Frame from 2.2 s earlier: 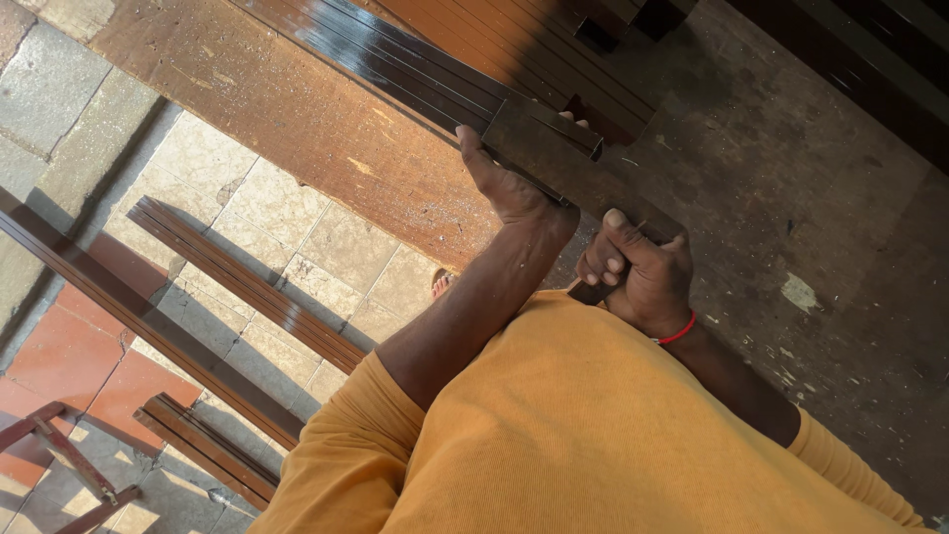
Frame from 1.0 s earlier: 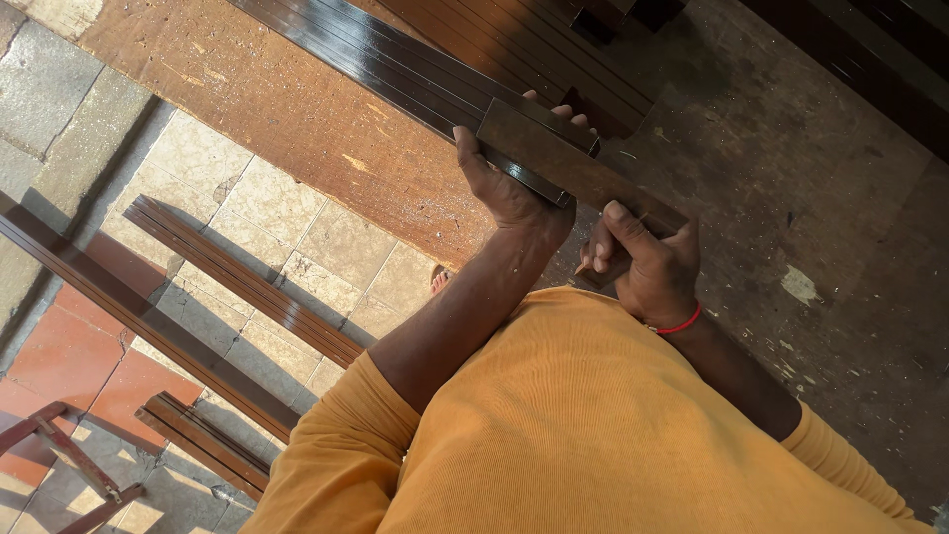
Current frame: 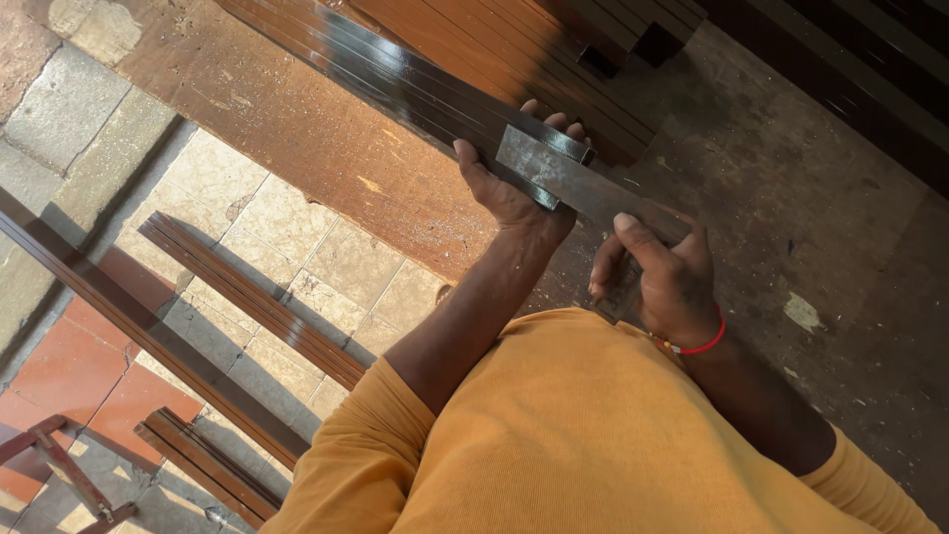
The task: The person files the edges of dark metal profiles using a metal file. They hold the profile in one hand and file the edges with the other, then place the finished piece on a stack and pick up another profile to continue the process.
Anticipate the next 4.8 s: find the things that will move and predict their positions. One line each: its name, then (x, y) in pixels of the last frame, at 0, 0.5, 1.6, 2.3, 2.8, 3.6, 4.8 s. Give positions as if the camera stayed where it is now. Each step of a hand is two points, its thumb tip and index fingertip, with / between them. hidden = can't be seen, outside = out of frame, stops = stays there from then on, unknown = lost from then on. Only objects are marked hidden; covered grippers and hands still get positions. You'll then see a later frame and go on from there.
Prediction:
brown grooved hollow metal profile: (383, 71) (367, 68) (375, 54) (377, 48) (387, 51) (361, 54) (373, 46)
L-shaped steel try square: (608, 202) (679, 243) (612, 176) (718, 252) (671, 255) (670, 239) (667, 252)
left hand: (457, 143)/(539, 105) (437, 132)/(520, 94) (461, 138)/(544, 115) (434, 127)/(514, 95) (425, 118)/(519, 89) (440, 130)/(523, 99) (441, 120)/(533, 105)
right hand: (624, 219)/(608, 239) (705, 262)/(694, 300) (624, 198)/(617, 220) (752, 269)/(744, 316) (689, 279)/(670, 275) (686, 259)/(670, 259) (670, 262)/(659, 265)

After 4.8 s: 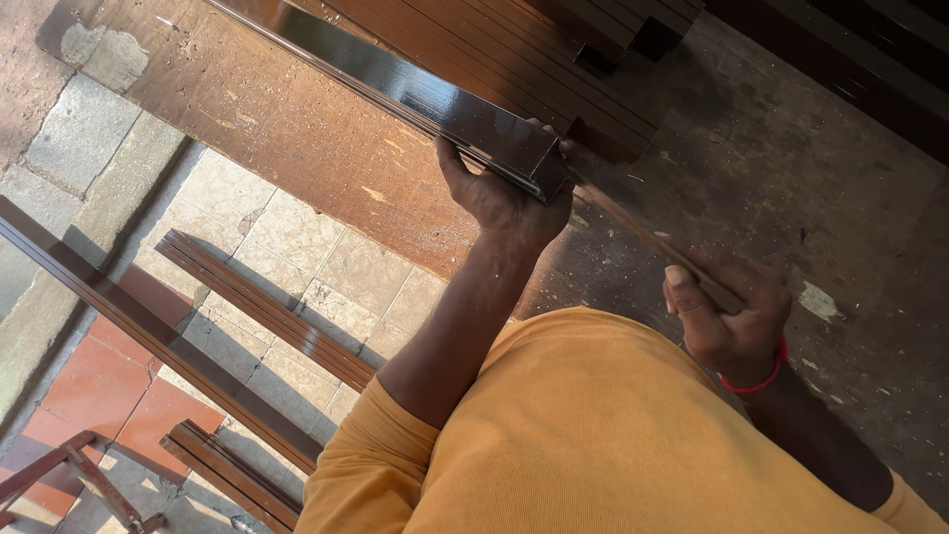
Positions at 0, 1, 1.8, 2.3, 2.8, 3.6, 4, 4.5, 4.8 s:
brown grooved hollow metal profile: (356, 71) (360, 68) (360, 77) (357, 79) (352, 90) (354, 97) (358, 98) stops
L-shaped steel try square: (670, 255) (682, 252) (680, 264) (672, 269) (657, 254) (670, 238) (664, 249) (660, 254) (613, 265)
left hand: (431, 136)/(522, 114) (431, 139)/(517, 119) (443, 142)/(517, 113) (435, 152)/(516, 132) (427, 169)/(520, 138) (434, 185)/(517, 144) stops
right hand: (674, 265)/(663, 269) (695, 271)/(689, 245) (694, 291)/(687, 266) (682, 292)/(678, 264) (675, 277)/(663, 285) (688, 261)/(669, 251) (682, 268)/(665, 253) (679, 275)/(664, 253) (635, 292)/(623, 255)

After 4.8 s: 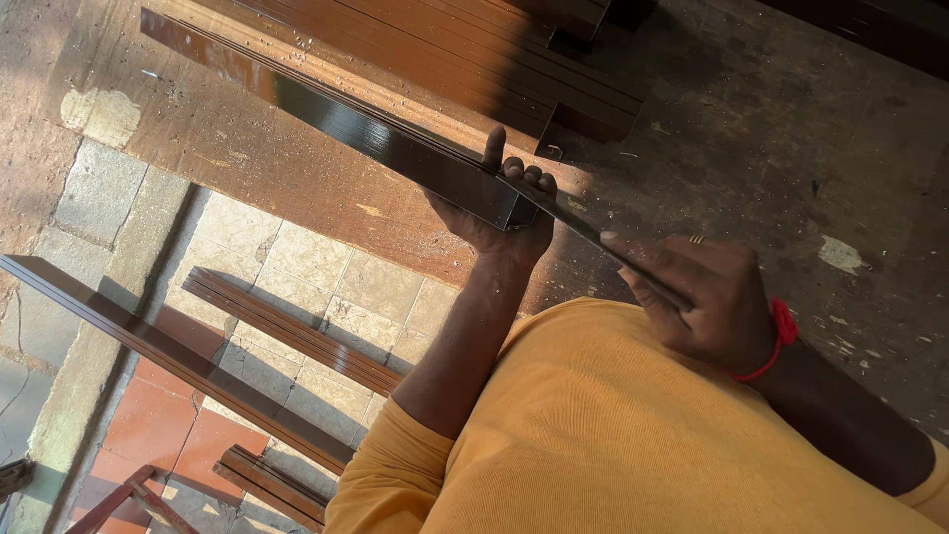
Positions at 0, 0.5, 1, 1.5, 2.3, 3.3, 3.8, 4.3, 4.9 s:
brown grooved hollow metal profile: (326, 111) (325, 102) (323, 101) (329, 97) (334, 101) (367, 91) (361, 81) (393, 82) (409, 109)
L-shaped steel try square: (605, 246) (647, 219) (637, 233) (645, 225) (615, 279) (664, 222) (666, 233) hidden hidden
left hand: (417, 184)/(498, 131) (416, 180)/(498, 128) (418, 174)/(481, 124) (417, 169)/(502, 124) (420, 171)/(505, 134) (520, 174)/(511, 174) (533, 179)/(487, 192) (493, 163)/(511, 171) (537, 178)/(533, 183)
right hand: (632, 272)/(614, 235) (671, 239)/(665, 253) (657, 257)/(644, 229) (662, 246)/(650, 221) (642, 307)/(623, 271) (682, 250)/(680, 219) (627, 271)/(636, 219) (560, 204)/(558, 171) (600, 203)/(585, 194)

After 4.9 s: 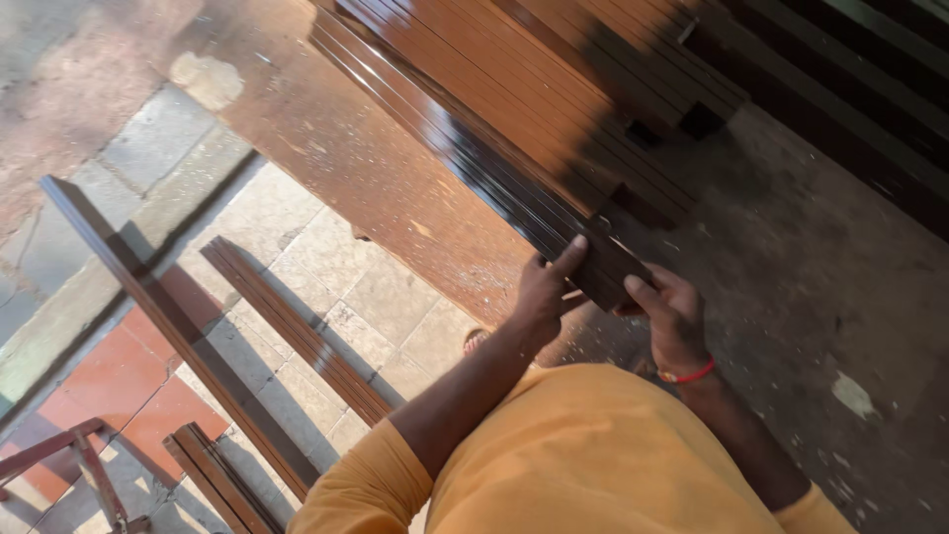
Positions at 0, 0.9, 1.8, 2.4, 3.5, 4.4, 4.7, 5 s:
brown grooved hollow metal profile: (472, 160) (487, 186) (484, 179) (476, 210) (397, 69) stops
left hand: (580, 243)/(571, 248) (551, 242)/(536, 234) (575, 263)/(551, 247) (556, 265)/(541, 266) (492, 289)/(488, 290) (487, 288)/(486, 288) (485, 288)/(484, 286) (491, 283)/(491, 282)
right hand: (634, 277)/(619, 267) (678, 314)/(656, 298) (611, 330)/(638, 265) (614, 335)/(628, 267) (706, 59)/(725, 5) (709, 65)/(726, 11) (711, 63)/(725, 11) (728, 51)/outside

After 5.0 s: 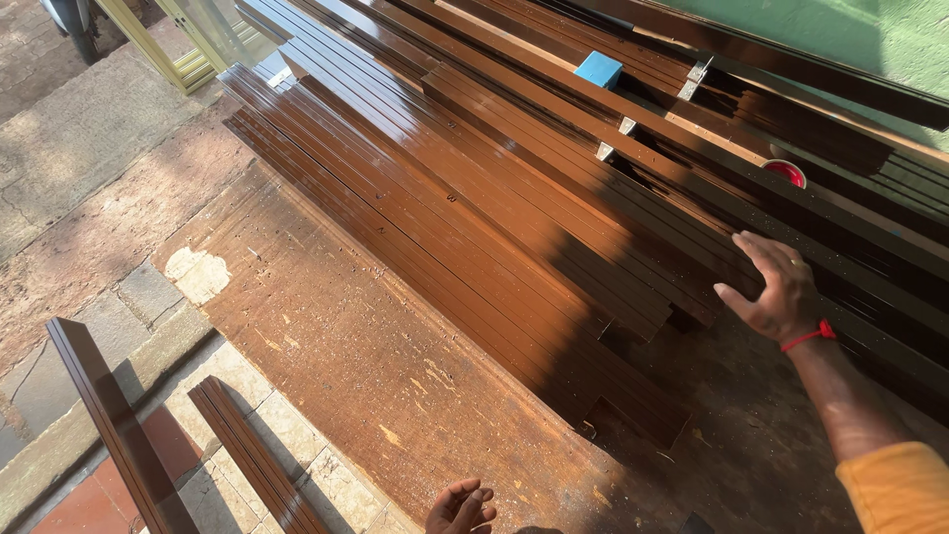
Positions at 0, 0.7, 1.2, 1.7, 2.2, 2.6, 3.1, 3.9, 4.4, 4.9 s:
left hand: (475, 491)/(476, 485) outside/(535, 514) outside unknown
right hand: (720, 287)/(738, 240) outside outside outside outside outside outside outside outside outside

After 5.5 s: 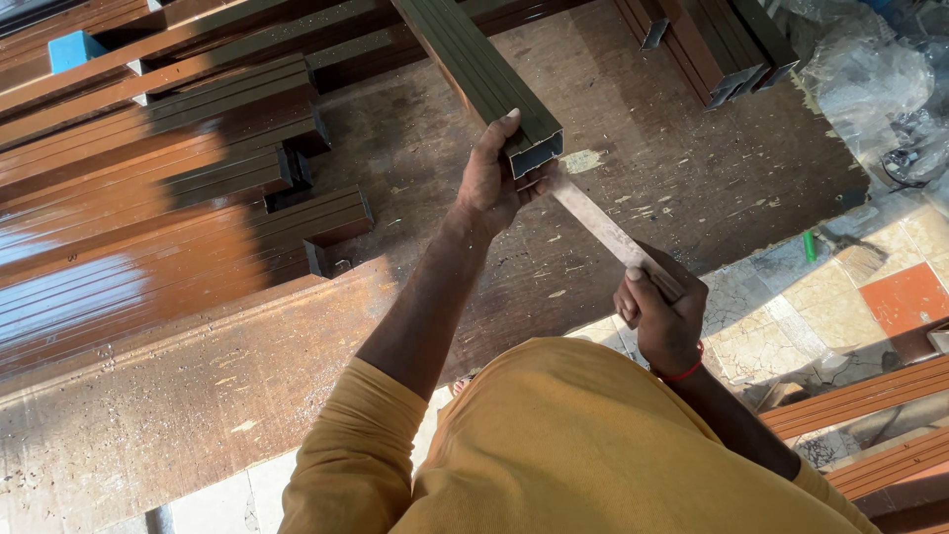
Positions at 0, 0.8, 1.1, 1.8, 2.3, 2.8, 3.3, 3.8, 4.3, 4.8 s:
L-shaped steel try square: (617, 240) (631, 213) (614, 236) (603, 234) (627, 227) (649, 218) (647, 225) (661, 213) (641, 222) (627, 220)
brown grooved hollow metal profile: (452, 37) (450, 33) (455, 36) (445, 35) (450, 41) (472, 27) (468, 24) (478, 23) (470, 16) (469, 20)
left hand: (512, 116)/(542, 134) (516, 118)/(541, 137) (515, 116)/(540, 137) (512, 124)/(536, 144) (505, 125)/(532, 146) (538, 115)/(562, 124) (547, 117)/(564, 126) (553, 109)/(579, 119) (529, 109)/(569, 111) (521, 119)/(567, 115)
right hand: (636, 267)/(625, 254) (641, 240)/(628, 227) (621, 252)/(618, 222) (614, 250)/(607, 216) (641, 248)/(633, 232) (650, 241)/(646, 270) (637, 248)/(641, 283) (651, 244)/(652, 271) (638, 249)/(629, 227) (634, 240)/(642, 270)

